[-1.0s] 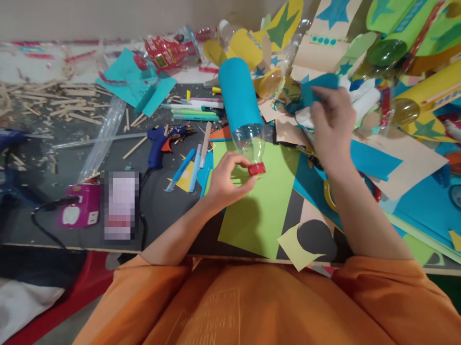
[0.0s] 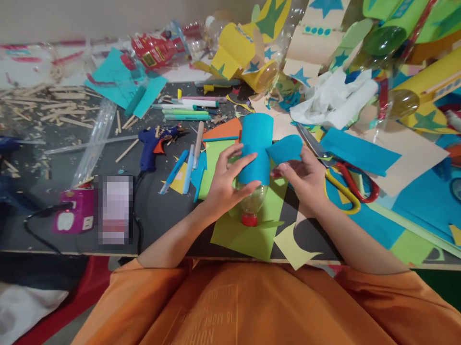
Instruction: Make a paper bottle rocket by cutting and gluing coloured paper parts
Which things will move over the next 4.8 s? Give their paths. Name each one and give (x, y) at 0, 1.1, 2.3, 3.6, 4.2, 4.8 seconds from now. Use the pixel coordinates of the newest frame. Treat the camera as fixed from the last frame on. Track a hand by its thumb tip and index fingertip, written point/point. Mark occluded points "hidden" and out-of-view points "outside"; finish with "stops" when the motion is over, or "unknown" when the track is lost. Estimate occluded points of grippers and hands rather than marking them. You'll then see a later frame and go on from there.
small rounded blue paper fin: (285, 149) (278, 165) hidden hidden hidden hidden
dark blue hot glue gun with orange trigger: (153, 142) (153, 142) (152, 137) (210, 114) (209, 112) (205, 112)
left hand: (259, 184)/(258, 157) (256, 180)/(262, 161) (158, 149)/(141, 143) (212, 136)/(197, 121) (210, 137)/(197, 121) (203, 135)/(190, 119)
right hand: (277, 165)/(278, 155) (272, 175)/(264, 163) (257, 200)/(249, 171) (257, 200)/(249, 172) stops

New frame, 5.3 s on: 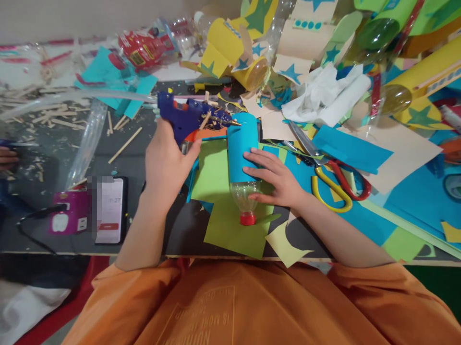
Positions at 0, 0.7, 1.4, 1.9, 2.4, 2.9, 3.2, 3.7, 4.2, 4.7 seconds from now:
plastic bottle wrapped in blue paper with red cap: (244, 165) (244, 165) (244, 165) (245, 166) (245, 166) (243, 166) (244, 165) (246, 168) (248, 183) (249, 183)
small rounded blue paper fin: hidden hidden hidden hidden hidden (267, 161) (270, 156) (279, 151) (283, 139) (258, 136)
dark blue hot glue gun with orange trigger: (187, 116) (192, 117) (181, 121) (143, 135) (148, 138) (144, 142) stops
left hand: (197, 142)/(177, 121) (196, 142)/(185, 122) (181, 147)/(162, 127) (152, 156)/(135, 143) (174, 146)/(169, 139) (237, 164)/(240, 152) (242, 175)/(247, 153) (248, 186)/(252, 160) (250, 192)/(257, 173) (249, 192)/(255, 172)
right hand: (247, 201)/(237, 173) (248, 201)/(238, 173) (248, 201)/(238, 173) (248, 200)/(240, 172) (248, 199)/(238, 172) (270, 176)/(258, 154) (265, 167)/(263, 148) (278, 148)/(283, 153) (279, 133)/(285, 148) (257, 131)/(253, 134)

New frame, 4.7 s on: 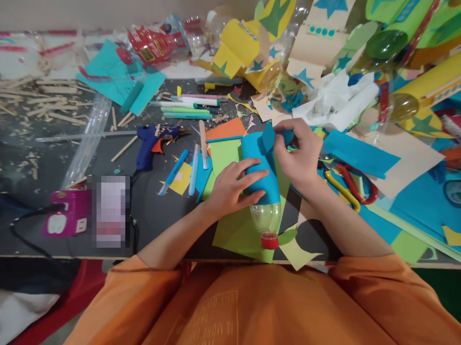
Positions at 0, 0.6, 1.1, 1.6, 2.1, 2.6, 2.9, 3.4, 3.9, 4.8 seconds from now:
left hand: (263, 193)/(268, 174) (265, 193)/(267, 174) (266, 197)/(255, 149) stops
right hand: (273, 133)/(268, 135) (267, 138)/(265, 141) (256, 144)/(261, 139) (277, 130)/(266, 125) (278, 133)/(279, 116) (282, 129)/(283, 125) (282, 129)/(283, 127) (280, 147)/(266, 149) (276, 145)/(266, 149) (273, 160)/(257, 146)

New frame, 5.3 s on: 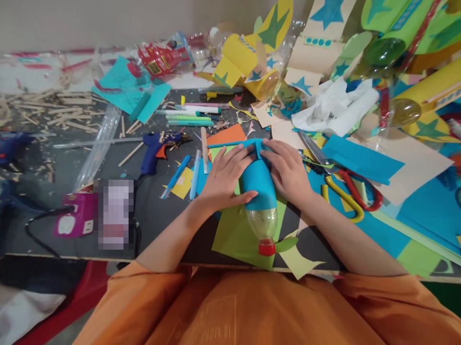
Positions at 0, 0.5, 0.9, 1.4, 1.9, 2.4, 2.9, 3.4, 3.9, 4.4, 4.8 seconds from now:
small rounded blue paper fin: (259, 148) (259, 147) (268, 145) (266, 145) (258, 147) (252, 146) (252, 147) (265, 143) (271, 146) stops
right hand: (271, 164)/(255, 152) (269, 164)/(253, 157) (270, 164)/(256, 161) (270, 164)/(255, 160) (269, 164)/(253, 152) (271, 163)/(251, 145) (270, 162)/(252, 146) (269, 166)/(254, 161) stops

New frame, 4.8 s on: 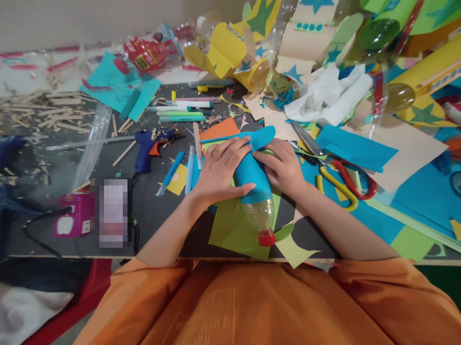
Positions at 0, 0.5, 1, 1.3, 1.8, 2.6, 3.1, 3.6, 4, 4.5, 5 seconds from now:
small rounded blue paper fin: (262, 137) (261, 136) (255, 136) (245, 140) (247, 142) (244, 144) (252, 138) (246, 142) (247, 143) (253, 138) (261, 128)
left hand: (259, 190)/(253, 147) (257, 192)/(250, 141) (255, 194)/(247, 149) (257, 193)/(250, 152) (257, 192)/(248, 147) (256, 194)/(243, 144) (258, 185)/(243, 143) (256, 184)/(241, 141) (257, 182)/(239, 139) (256, 184)/(235, 138) (212, 148)/(217, 127)
right hand: (261, 160)/(247, 157) (261, 161)/(246, 157) (262, 160)/(247, 151) (260, 160)/(243, 152) (261, 160)/(244, 150) (266, 156)/(252, 144) (260, 153)/(255, 127) (253, 169)/(254, 130) (252, 168)/(255, 127) (254, 167)/(266, 127) (263, 157)/(277, 122)

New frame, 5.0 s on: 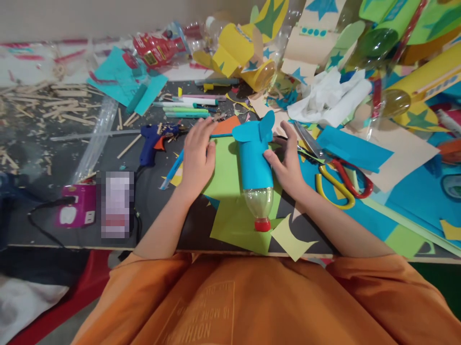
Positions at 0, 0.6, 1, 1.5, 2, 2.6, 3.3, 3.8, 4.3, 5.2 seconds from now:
plastic bottle wrapped in blue paper with red cap: (256, 172) (253, 174) (246, 158) (241, 155) stops
small rounded blue paper fin: (266, 126) (258, 126) (263, 109) (247, 109) stops
dark blue hot glue gun with orange trigger: (154, 137) (154, 137) (154, 137) (154, 137) (154, 137) (157, 135) (189, 128) (211, 150) stops
rounded green paper wing with blue edge strip: (225, 153) (215, 140) (219, 123) (259, 167) (272, 158) (296, 134) (292, 137) (286, 142) (286, 143) (283, 145)
left hand: (217, 143)/(223, 123) (201, 131)/(199, 131) (210, 135)/(208, 137) (233, 159)/(243, 150) (237, 170)/(253, 145) (169, 146)/(146, 147) (209, 151)/(189, 131) (217, 162)/(206, 152) (213, 163)/(205, 156) (208, 163)/(199, 159)
right hand: (266, 154)/(281, 120) (254, 179)/(244, 169) (257, 166)/(250, 147) (264, 158)/(259, 150) (266, 162)/(266, 163) (281, 147)/(289, 161) (276, 151)/(274, 161) (270, 155)/(269, 164) (270, 155)/(269, 164) (267, 161)/(268, 168)

